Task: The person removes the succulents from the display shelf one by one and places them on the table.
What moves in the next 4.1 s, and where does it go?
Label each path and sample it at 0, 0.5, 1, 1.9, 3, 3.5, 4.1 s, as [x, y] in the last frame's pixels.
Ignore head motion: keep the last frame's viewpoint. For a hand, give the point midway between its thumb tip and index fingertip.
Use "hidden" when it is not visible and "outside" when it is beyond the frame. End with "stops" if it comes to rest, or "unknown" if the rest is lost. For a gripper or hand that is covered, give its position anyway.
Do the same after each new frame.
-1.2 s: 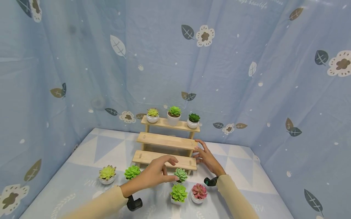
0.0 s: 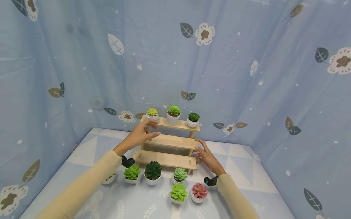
left hand: [157, 128] [150, 120] [147, 119] [148, 117] [149, 114] stops

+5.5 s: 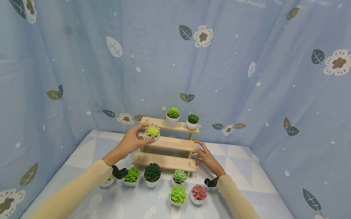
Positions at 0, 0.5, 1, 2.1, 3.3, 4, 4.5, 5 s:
yellow-green succulent in round white pot: [152, 133] [152, 139] [153, 149] [151, 169] [153, 187] [158, 198] stops
left hand: [151, 131] [150, 138] [152, 147] [150, 168] [152, 186] [156, 197] stops

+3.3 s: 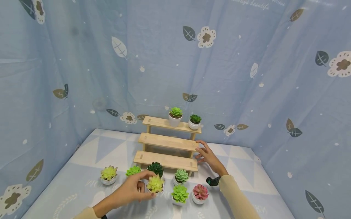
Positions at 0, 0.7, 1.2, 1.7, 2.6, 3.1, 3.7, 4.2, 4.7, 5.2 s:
yellow-green succulent in round white pot: [155, 185] [160, 196] stops
left hand: [154, 185] [158, 195] [159, 195] [160, 197] [156, 195] [154, 193] [152, 167] [154, 148] [158, 131] [160, 124]

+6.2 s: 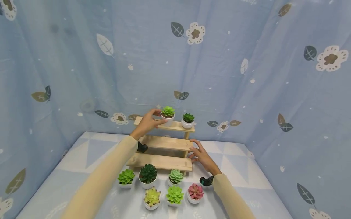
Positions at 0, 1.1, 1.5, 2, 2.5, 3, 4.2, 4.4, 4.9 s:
bright green succulent in white cup pot: [168, 116] [167, 116] [165, 117] [161, 120] [158, 123] [156, 129] [150, 145] [149, 148] [146, 153]
left hand: [163, 116] [166, 115] [164, 115] [160, 118] [156, 122] [155, 129] [148, 145] [147, 148] [143, 152]

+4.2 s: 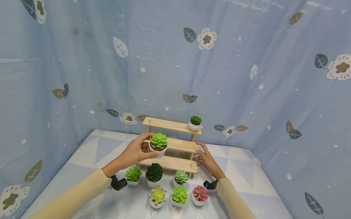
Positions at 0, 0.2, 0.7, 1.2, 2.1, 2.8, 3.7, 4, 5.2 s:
bright green succulent in white cup pot: [159, 144] [157, 147] [154, 151] [150, 156] [141, 169] [137, 182] [134, 194] [134, 198] [137, 197]
left hand: [157, 144] [155, 147] [152, 151] [148, 156] [139, 169] [136, 181] [133, 192] [133, 195] [136, 195]

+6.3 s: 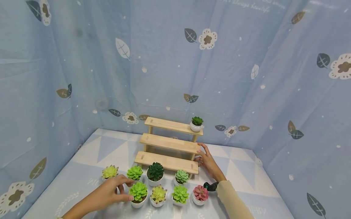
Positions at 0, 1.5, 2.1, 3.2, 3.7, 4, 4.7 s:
left hand: [133, 189] [162, 138] [172, 127] [187, 120] [191, 121] [193, 122] [195, 121]

